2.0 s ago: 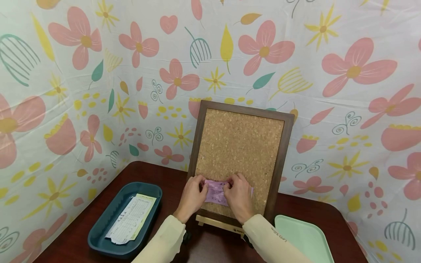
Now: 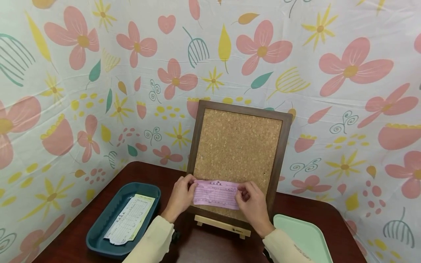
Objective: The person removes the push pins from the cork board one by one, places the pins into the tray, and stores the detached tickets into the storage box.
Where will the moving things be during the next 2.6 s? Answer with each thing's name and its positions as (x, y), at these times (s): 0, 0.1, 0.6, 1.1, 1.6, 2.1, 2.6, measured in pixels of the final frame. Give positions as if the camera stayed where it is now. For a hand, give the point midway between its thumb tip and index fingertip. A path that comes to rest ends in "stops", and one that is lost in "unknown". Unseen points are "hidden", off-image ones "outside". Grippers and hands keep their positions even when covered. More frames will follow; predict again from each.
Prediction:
pink paper ticket: (217, 194) (216, 194) (210, 194) (202, 194) (189, 194) (165, 195) (141, 200)
small push pin: (238, 188) (240, 188) (248, 191) (255, 195) (265, 201) (275, 209) (282, 215)
left hand: (204, 183) (203, 183) (196, 182) (189, 184) (175, 186) (150, 190) (124, 197)
right hand: (245, 192) (247, 192) (255, 194) (263, 198) (273, 204) (283, 211) (290, 217)

